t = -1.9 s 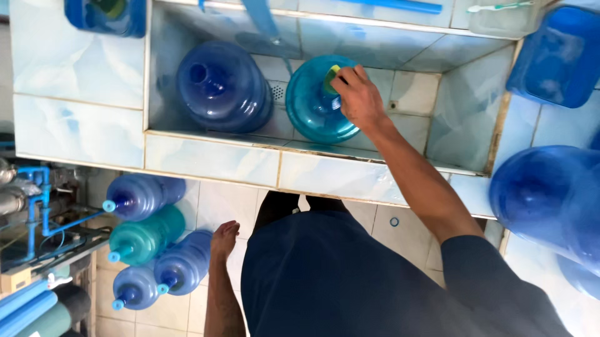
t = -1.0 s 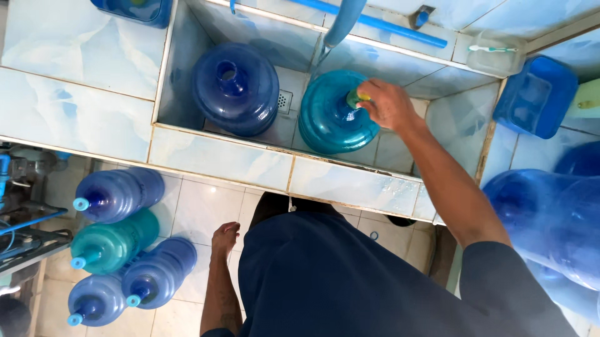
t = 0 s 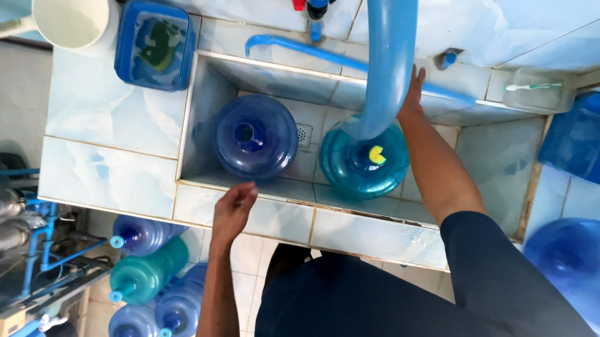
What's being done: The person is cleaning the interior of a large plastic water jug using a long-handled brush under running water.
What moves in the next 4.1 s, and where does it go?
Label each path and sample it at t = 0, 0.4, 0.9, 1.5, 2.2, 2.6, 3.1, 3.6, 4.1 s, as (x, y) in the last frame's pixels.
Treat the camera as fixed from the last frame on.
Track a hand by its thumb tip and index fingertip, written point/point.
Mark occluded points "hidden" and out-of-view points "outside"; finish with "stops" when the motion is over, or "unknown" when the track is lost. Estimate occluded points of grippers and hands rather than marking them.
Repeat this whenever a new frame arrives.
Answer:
teal plastic water jug: (364, 159) (364, 159) (364, 159) (368, 156) (400, 173) (409, 220) stops
yellow-green sponge: (377, 155) (377, 155) (377, 155) (377, 155) hidden hidden (396, 179) (396, 183) (401, 190)
long blue hooked cleaning rod: (358, 66) (428, 144) (424, 200) (411, 250) (448, 284) outside (394, 283) (380, 291) (378, 298)
red tap valve handle: (299, 5) outside outside (302, 10) stops
left hand: (255, 191)/(255, 187) (293, 9)/(293, 11) outside (369, 141)/(392, 159) (426, 169)/(438, 188) (439, 280)/(433, 279) (418, 309)/(410, 305) (401, 313)/(395, 310) (393, 317)/(386, 312)
right hand: (378, 87)/(380, 77) (436, 167)/(440, 157) (421, 268)/(427, 269) (411, 302)/(420, 297) outside outside outside outside outside

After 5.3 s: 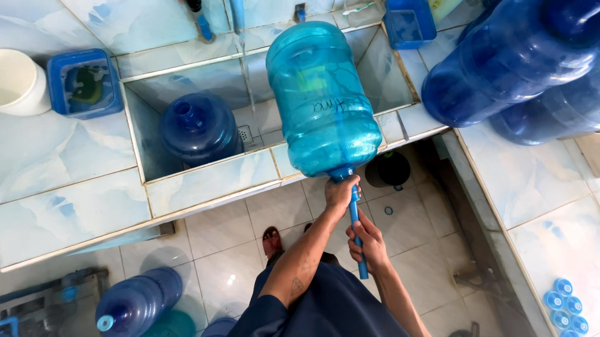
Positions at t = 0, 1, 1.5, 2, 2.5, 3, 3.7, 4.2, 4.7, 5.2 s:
yellow-green sponge: (312, 79) (309, 73) (313, 69) (314, 70) (325, 64) (330, 69) (282, 75) (278, 74) (292, 77) (290, 77)
long blue hooked cleaning rod: (350, 176) (341, 158) (346, 161) (345, 161) (346, 156) (347, 158) (335, 161) (331, 159) (333, 168) (336, 171)
right hand: (356, 221)/(355, 207) (350, 207)/(350, 199) (359, 215)/(357, 205) (358, 217)/(357, 207) (349, 210)/(351, 203) (349, 210)/(347, 203) (353, 212)/(349, 203) (350, 213)/(345, 204) (347, 222)/(344, 211) (352, 225)/(350, 212)

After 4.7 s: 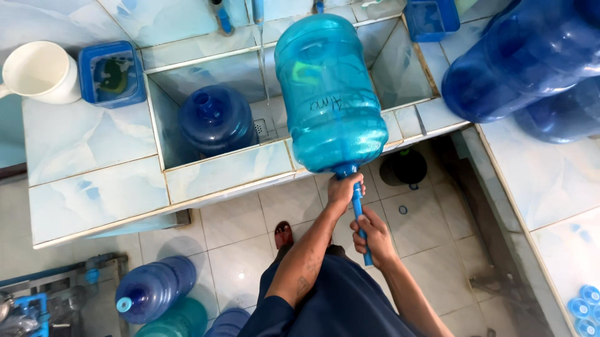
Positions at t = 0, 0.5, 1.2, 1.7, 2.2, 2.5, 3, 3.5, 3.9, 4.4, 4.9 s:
yellow-green sponge: (307, 73) (306, 72) (332, 62) (327, 68) (324, 64) (324, 62) (303, 65) (298, 64) (303, 62) (345, 59) (341, 59)
long blue hooked cleaning rod: (347, 164) (350, 167) (352, 153) (352, 164) (350, 159) (345, 154) (342, 154) (341, 155) (341, 156) (355, 153) (354, 151)
right hand: (359, 217)/(356, 207) (364, 221)/(363, 208) (350, 207)/(347, 203) (354, 217)/(357, 207) (350, 210)/(349, 201) (353, 206)/(349, 196) (351, 206)/(350, 198) stops

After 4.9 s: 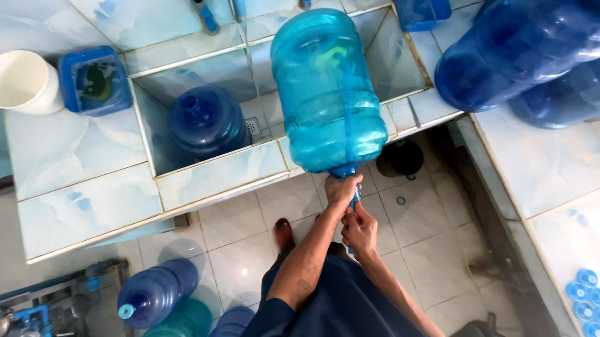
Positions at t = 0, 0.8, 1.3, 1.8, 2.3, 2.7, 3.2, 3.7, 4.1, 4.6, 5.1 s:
yellow-green sponge: (331, 56) (287, 68) (321, 60) (331, 59) (289, 67) (304, 57) (302, 38) (303, 73) (315, 42) (295, 75) (319, 42)
long blue hooked cleaning rod: (350, 150) (330, 159) (344, 152) (350, 152) (332, 159) (336, 158) (336, 149) (337, 164) (343, 153) (336, 165) (346, 154)
left hand: (362, 178)/(357, 183) (363, 181)/(360, 179) (361, 181)/(356, 187) (359, 186)/(357, 189) (359, 190)/(356, 192) (354, 189)/(351, 190) (357, 188)/(353, 188) (357, 193)/(354, 192) (365, 191)/(361, 190) (364, 192)/(357, 188) (365, 185)/(363, 186)
right hand: (350, 210)/(348, 203) (349, 217)/(346, 208) (348, 212)/(350, 204) (347, 213)/(348, 204) (347, 215)/(343, 209) (347, 218)/(346, 209) (344, 216)/(345, 207) (346, 217)/(342, 213) (350, 218)/(353, 209) (348, 217)/(349, 210) (355, 217)/(353, 207)

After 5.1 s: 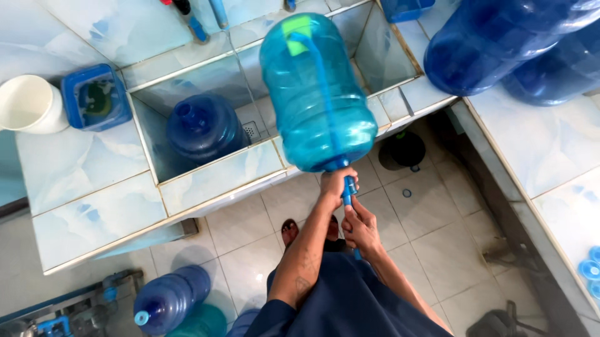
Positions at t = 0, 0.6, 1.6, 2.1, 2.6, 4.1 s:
yellow-green sponge: (297, 35) (279, 64) (296, 50) (309, 66) (307, 53) (292, 74)
long blue hooked cleaning rod: (335, 143) (323, 151) (335, 153) (339, 157) stops
left hand: (357, 173)/(354, 173) (344, 185)/(340, 186) (354, 181)/(351, 182) (362, 180)/(357, 180) (357, 180)/(356, 182) (361, 176)/(359, 181)
right hand: (347, 204)/(346, 195) (335, 205)/(334, 204) (347, 213)/(346, 204) (350, 205)/(350, 199) (350, 212)/(351, 205) (357, 221)/(359, 205)

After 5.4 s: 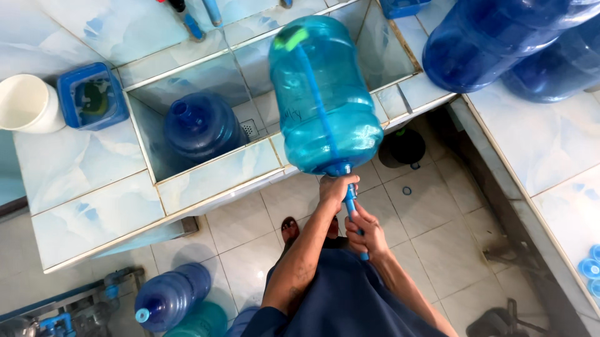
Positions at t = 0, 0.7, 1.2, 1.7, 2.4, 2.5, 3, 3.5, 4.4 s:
teal plastic water jug: (324, 95) (319, 100) (313, 99) (314, 99) (315, 97) (314, 99) (318, 97) (310, 100) (299, 101)
yellow-green sponge: (292, 38) (299, 41) (308, 39) (274, 58) (287, 89) (287, 90) (282, 90) (284, 56) (251, 72)
long blue hooked cleaning rod: (333, 145) (333, 151) (334, 150) (330, 161) (338, 169) (339, 169) (339, 166) (338, 163) (322, 162)
left hand: (360, 179)/(356, 183) (360, 182)/(356, 183) (356, 178)/(353, 178) (355, 187)/(352, 187) (364, 179)/(360, 182) (365, 179)/(359, 182) (361, 181)/(359, 184) (361, 179)/(357, 182) (349, 184)/(345, 184)
right hand: (353, 213)/(346, 208) (355, 222)/(350, 206) (354, 227)/(354, 224) (348, 230)/(343, 220) (368, 215)/(368, 205) (366, 216)/(366, 203) (359, 215)/(360, 206) (359, 212)/(349, 216) (342, 211)/(341, 214)

